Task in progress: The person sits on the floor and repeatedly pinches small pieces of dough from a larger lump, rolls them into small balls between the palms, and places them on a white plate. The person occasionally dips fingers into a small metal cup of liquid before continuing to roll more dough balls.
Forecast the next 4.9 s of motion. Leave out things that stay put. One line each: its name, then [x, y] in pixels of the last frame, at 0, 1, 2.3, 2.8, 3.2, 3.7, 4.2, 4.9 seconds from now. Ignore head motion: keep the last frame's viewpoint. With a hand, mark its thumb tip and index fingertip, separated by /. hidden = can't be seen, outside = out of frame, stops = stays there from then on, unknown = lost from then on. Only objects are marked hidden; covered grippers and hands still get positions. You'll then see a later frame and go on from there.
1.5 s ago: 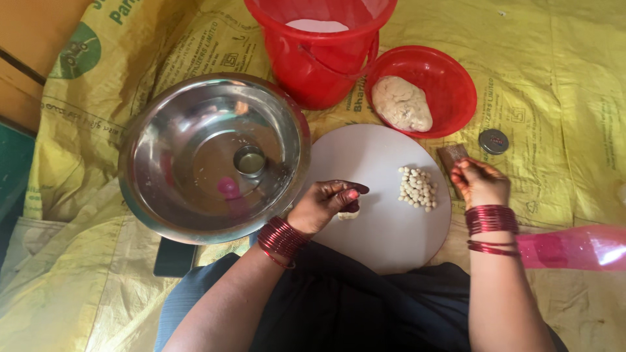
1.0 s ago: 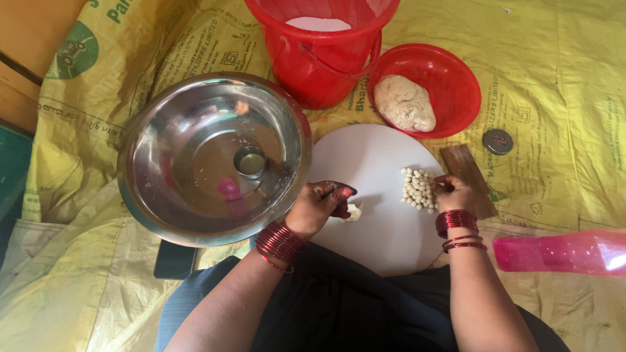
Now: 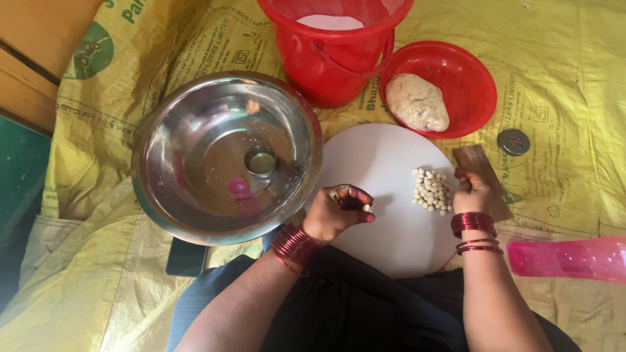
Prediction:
small dough lump: hidden hidden [359, 212] [352, 201] [352, 206] [362, 213] stops
tiny dough ball: hidden hidden hidden hidden [362, 235] [373, 193] [374, 184] [368, 183]
left hand: [369, 217]/[370, 204] [362, 196]/[375, 204] [354, 195]/[357, 195] [363, 209]/[360, 190] [349, 207]/[352, 200] [363, 196]/[373, 189] [366, 193]/[369, 178] [361, 190]/[365, 178]
right hand: [463, 177]/[455, 171] [363, 206]/[364, 193] [365, 213]/[360, 204] [363, 202]/[359, 195] [368, 234]/[364, 229] [377, 187]/[379, 181] stops

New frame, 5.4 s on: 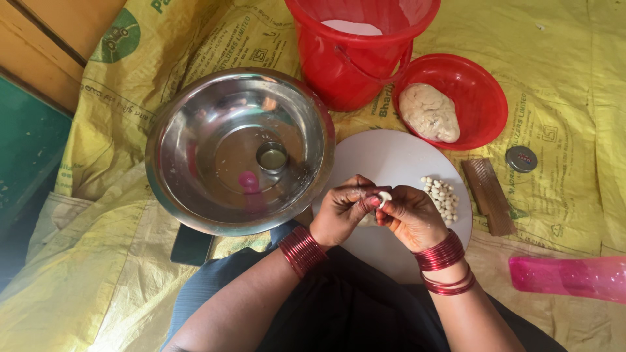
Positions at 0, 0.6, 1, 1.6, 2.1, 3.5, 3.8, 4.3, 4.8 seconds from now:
tiny dough ball: [384, 198] [379, 200] [381, 206] [382, 208] [384, 209] [407, 201] [488, 162] hidden hidden
tiny dough ball: hidden hidden hidden hidden hidden [386, 210] [371, 201] hidden hidden
left hand: [377, 203]/[385, 195] [376, 208]/[384, 200] [373, 212]/[379, 213] [374, 207]/[378, 215] [375, 210]/[380, 211] [379, 207]/[393, 204] [375, 214]/[381, 203] [373, 218]/[372, 211] [370, 213]/[381, 194]
right hand: [390, 203]/[388, 200] [387, 216]/[389, 194] [384, 215]/[382, 190] [385, 214]/[386, 179] [385, 216]/[388, 176] [410, 208]/[408, 195] [494, 164]/[492, 159] [454, 189]/[455, 185] [453, 178]/[447, 171]

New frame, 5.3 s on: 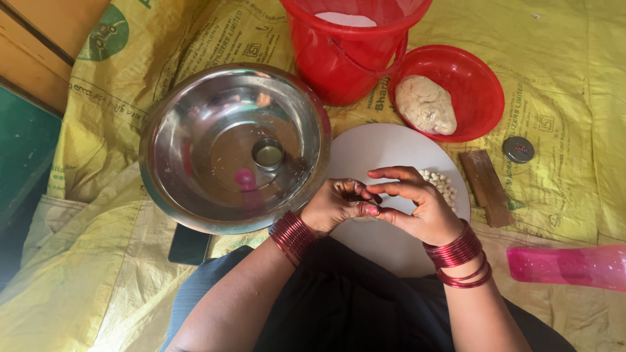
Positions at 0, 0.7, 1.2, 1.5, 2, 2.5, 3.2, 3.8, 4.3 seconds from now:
left hand: [374, 209]/[371, 200] [369, 192]/[379, 197] [369, 191]/[372, 188] [370, 191]/[374, 185] [367, 191]/[376, 197] [372, 202]/[374, 195] [364, 203]/[369, 204] [357, 192]/[362, 194] [353, 191]/[356, 189]
right hand: [378, 215]/[370, 193] [382, 197]/[381, 189] [381, 193]/[377, 178] [382, 191]/[379, 181] [375, 202]/[377, 186] [382, 198]/[378, 188] [366, 205]/[368, 192] [456, 176]/[456, 172] [433, 173]/[429, 169]

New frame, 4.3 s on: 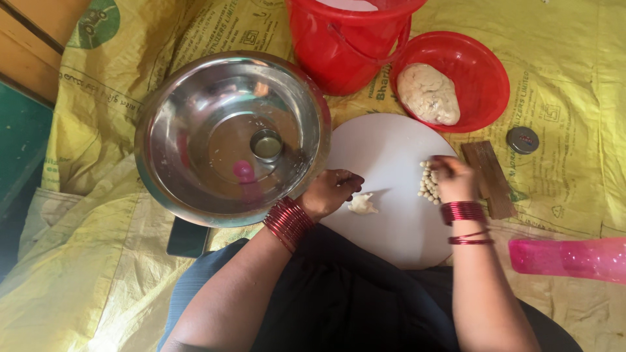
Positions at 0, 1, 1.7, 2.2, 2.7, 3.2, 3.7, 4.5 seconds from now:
small dough lump: [362, 203] [359, 193] [375, 197] stops
left hand: [356, 182]/[359, 180] [356, 201]/[350, 196] [363, 172]/[367, 167] [367, 179]/[364, 165] [371, 176]/[377, 171] [369, 180]/[376, 182] [370, 187]/[370, 186] [361, 180]/[363, 173]
right hand: [438, 164]/[434, 160] [369, 185]/[369, 180] [380, 179]/[376, 174] [377, 178]/[375, 171] [386, 180]/[385, 171] [378, 190]/[379, 165] [382, 188]/[396, 171] [457, 173]/[452, 169]

